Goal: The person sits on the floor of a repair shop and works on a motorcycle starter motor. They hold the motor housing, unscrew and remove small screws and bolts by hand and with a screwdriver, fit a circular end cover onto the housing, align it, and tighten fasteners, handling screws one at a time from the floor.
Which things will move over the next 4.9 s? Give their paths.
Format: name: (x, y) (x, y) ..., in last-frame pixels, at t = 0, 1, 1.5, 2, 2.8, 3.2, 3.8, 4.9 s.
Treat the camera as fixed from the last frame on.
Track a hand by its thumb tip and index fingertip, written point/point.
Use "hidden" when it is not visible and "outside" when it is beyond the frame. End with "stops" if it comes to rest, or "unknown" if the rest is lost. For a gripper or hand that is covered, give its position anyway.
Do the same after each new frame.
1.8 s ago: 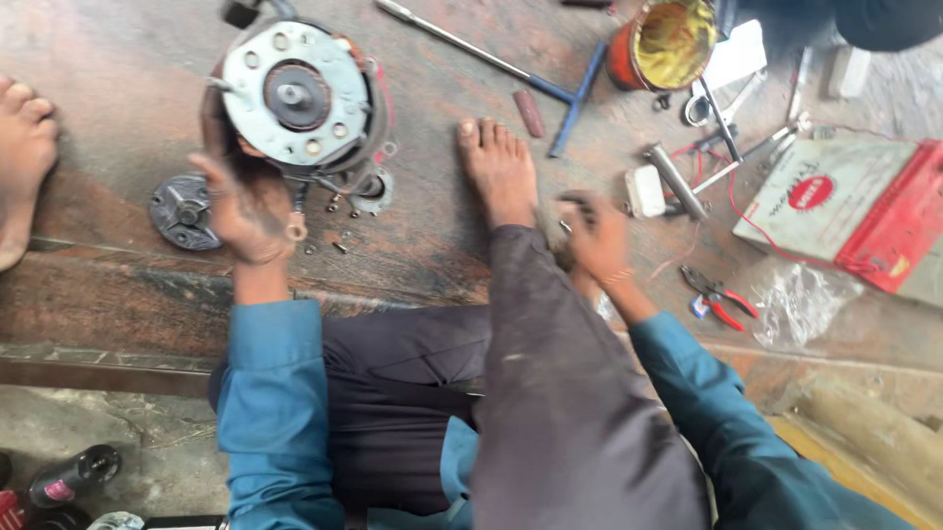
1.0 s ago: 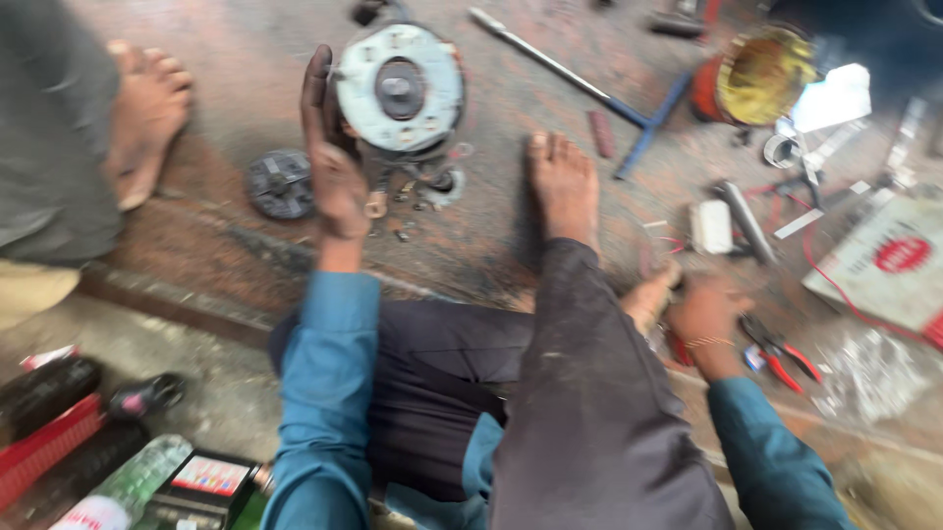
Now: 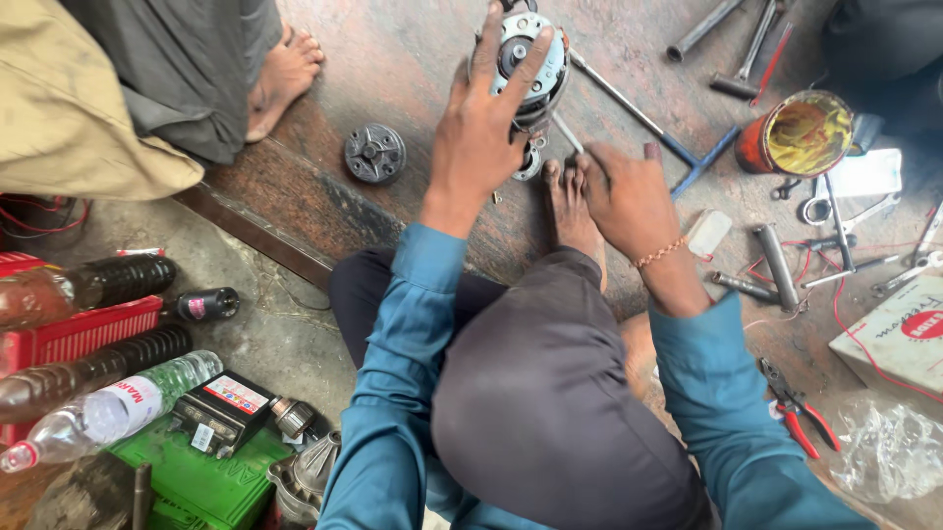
starter motor with silver brush plate: (522, 74) (528, 85) (531, 84) (536, 72) (530, 92) (525, 89) (530, 88) (537, 77)
red-handled screwdriver: (595, 169) (597, 169) (581, 171) (572, 154) (591, 170) (590, 166) (591, 166) (577, 150)
left hand: (523, 127)/(550, 39) (549, 140)/(556, 29) (549, 132)/(556, 28) (547, 118)/(564, 16) (543, 158)/(528, 97) (538, 137)/(525, 135) (558, 128)/(538, 125) (544, 121)/(537, 112)
right hand: (584, 161)/(583, 156) (585, 140)/(585, 154) (572, 126)/(569, 142) (572, 103)/(566, 135) (579, 96)/(576, 139) (578, 96)/(576, 138) (579, 96)/(577, 142) (573, 98)/(561, 127)

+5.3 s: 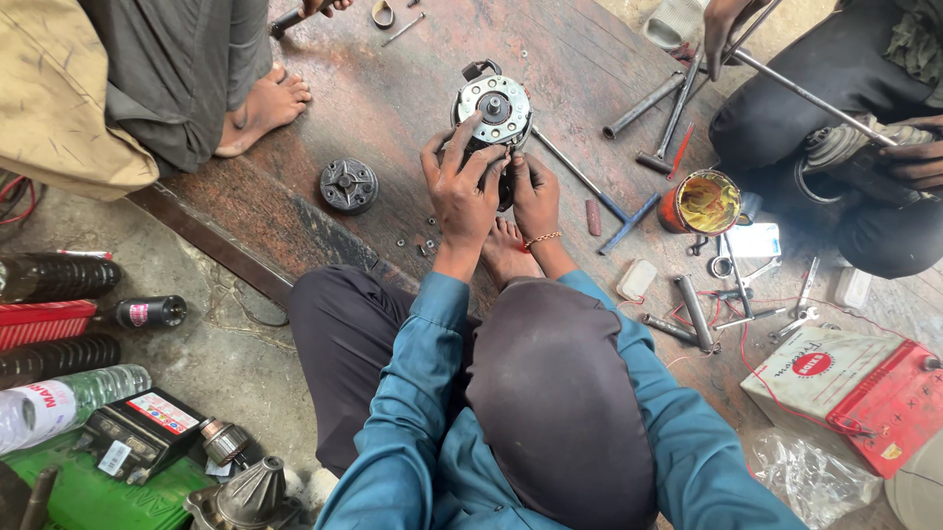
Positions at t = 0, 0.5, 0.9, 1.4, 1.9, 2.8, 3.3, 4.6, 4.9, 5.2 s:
starter motor with silver brush plate: (494, 122) (490, 124) (484, 126) (486, 125) (492, 125) (494, 118) (480, 127) (467, 95) (471, 97) (474, 101)
red-handled screwdriver: (520, 191) (525, 195) (578, 235) (613, 268) (594, 266) hidden hidden (553, 176) (559, 161) (566, 152)
left hand: (502, 158)/(500, 148) (500, 159)/(495, 150) (494, 169)/(488, 152) (490, 151)/(441, 99) (483, 150)/(454, 135) (543, 128)/(461, 61) (490, 156)/(515, 70) (482, 132)/(433, 39) (480, 114)/(460, 49) (480, 109)/(463, 51)
right hand: (516, 158)/(509, 167) (523, 164)/(521, 169) (577, 226)/(565, 238) (595, 280)/(597, 273) (489, 239)/(493, 219) (817, 129)/(780, 171) (791, 153)/(764, 167) (550, 175)/(540, 173) (548, 155)/(547, 149) (552, 143)/(551, 139)

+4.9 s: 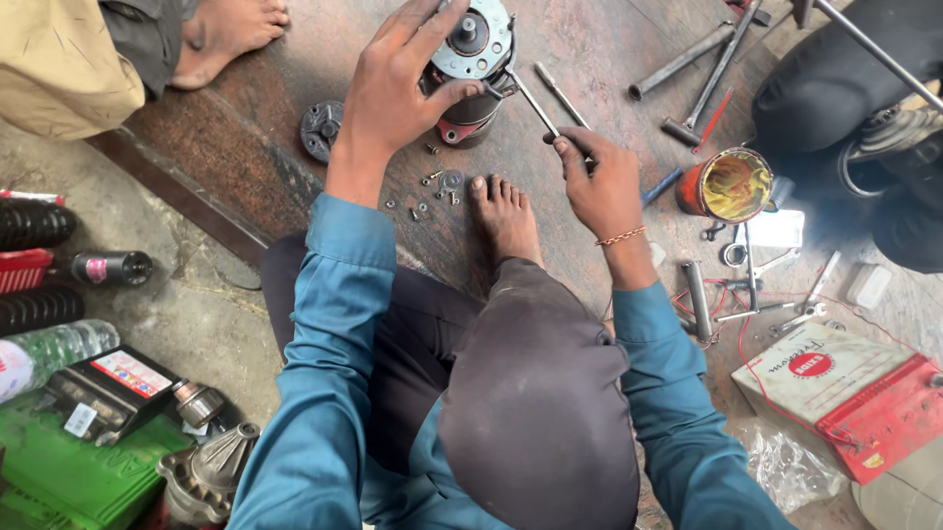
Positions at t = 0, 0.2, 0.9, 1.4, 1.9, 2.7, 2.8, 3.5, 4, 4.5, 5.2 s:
starter motor with silver brush plate: (470, 68) (474, 72) (478, 72) (477, 66) (478, 68) hidden hidden hidden (461, 46) stops
red-handled screwdriver: (572, 150) (581, 142) (579, 143) (531, 110) (578, 103) (548, 116) (546, 113) (542, 117) (564, 115) stops
left hand: (479, 89)/(458, 1) (480, 82)/(462, 5) (480, 81)/(448, 25) (477, 84)/(455, 35) (457, 76)/(462, 36) unknown
right hand: (559, 143)/(559, 134) (565, 131)/(565, 123) (557, 127)/(556, 121) (535, 100)/(528, 118) (567, 91)/(567, 118) (537, 99)/(540, 127) (536, 97)/(536, 126) (535, 107)/(535, 138) (548, 99)/(551, 133) stops

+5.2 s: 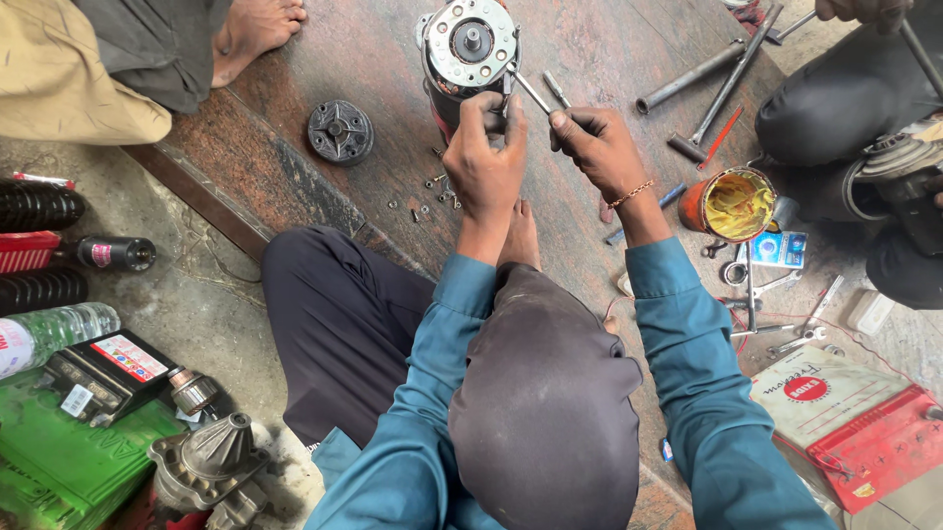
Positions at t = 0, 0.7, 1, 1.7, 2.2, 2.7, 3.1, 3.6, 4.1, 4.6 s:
red-handled screwdriver: (567, 131) (566, 123) (561, 120) (535, 125) (573, 140) (576, 220) (557, 143) (544, 139) (520, 140) (533, 122)
left hand: (516, 103)/(499, 103) (518, 83)/(503, 102) (517, 93)/(504, 83) (511, 90)/(506, 83) (515, 89)/(507, 87) (511, 96)/(503, 88) (508, 93)/(496, 87) (508, 95)/(499, 89) (511, 92)/(499, 87) (512, 87)/(503, 85)
right hand: (554, 116)/(559, 150) (554, 114)/(559, 148) (553, 113)/(555, 148) (525, 121)/(517, 117) (567, 142)/(563, 150) (580, 209)/(573, 220) (555, 126)/(558, 145) (540, 126)/(535, 149) (528, 120)/(520, 143) (528, 110)/(532, 129)

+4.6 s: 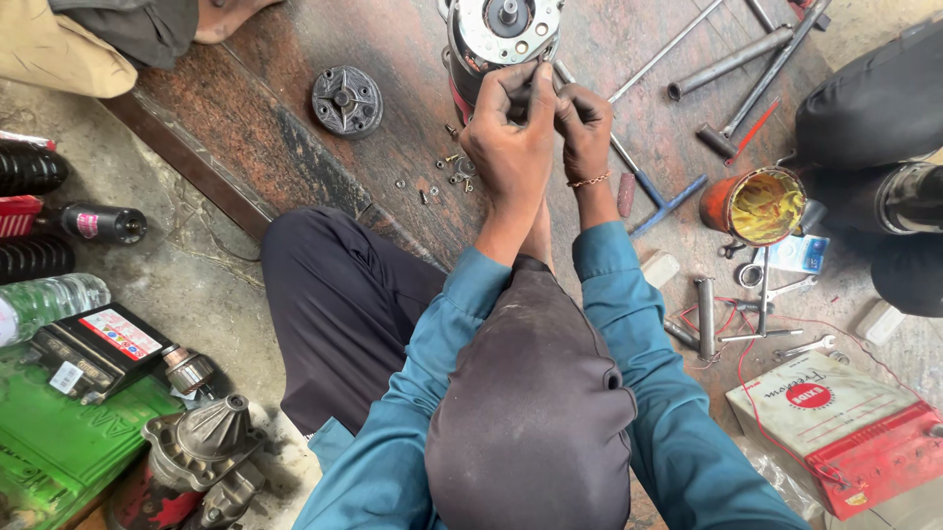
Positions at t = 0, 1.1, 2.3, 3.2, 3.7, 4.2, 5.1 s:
starter motor with silver brush plate: (501, 44) (491, 63) (474, 37) (477, 42) (483, 36) (476, 41) (490, 50)
red-handled screwdriver: (564, 115) hidden (536, 268) stops
left hand: (545, 76)/(535, 72) (504, 97)/outside (474, 89)/outside (455, 88)/outside (460, 75)/outside (458, 80)/outside (510, 121)/(432, 20)
right hand: (555, 96)/(557, 116) (615, 279)/(622, 269) (507, 82)/outside (524, 67)/outside (532, 63)/outside (508, 83)/outside (549, 103)/outside

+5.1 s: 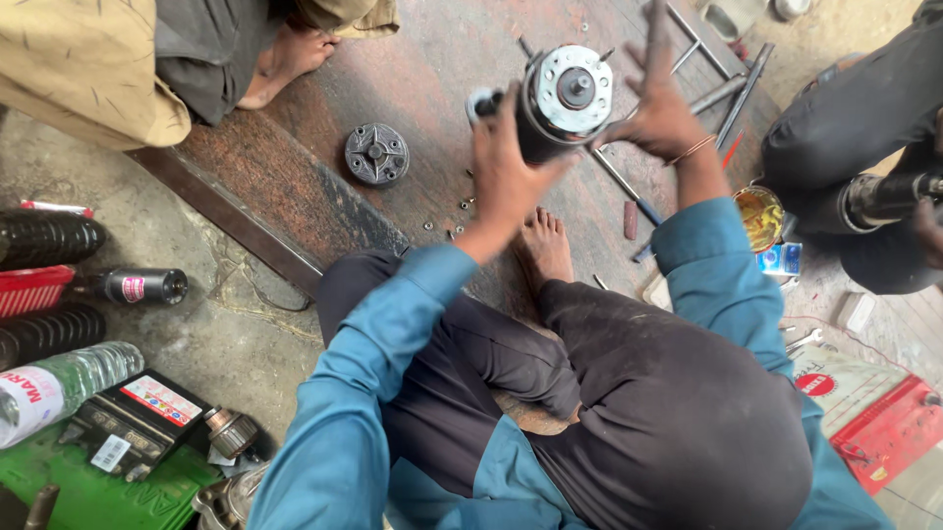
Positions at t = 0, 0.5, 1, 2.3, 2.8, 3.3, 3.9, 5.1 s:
starter motor with silver brush plate: (557, 106) (598, 128) (593, 98) (572, 115) stops
large flat grey washer: (492, 205) (492, 205) (492, 205) hidden hidden hidden hidden (599, 82)
left hand: (577, 163)/(511, 84) (565, 184)/(539, 187) (542, 84)/(562, 44) (475, 190)/(475, 189) (464, 201)/(463, 193) (464, 195)/(463, 191) (474, 179)/(463, 159) (496, 159)/(474, 145)
right hand: (593, 147)/(665, 6) (664, 143)/(650, 132) (684, 80)/(621, 74) (537, 217)/(532, 204) (501, 212)/(492, 189) (498, 224)/(485, 184) (562, 216)/(564, 192) (613, 110)/(611, 64)

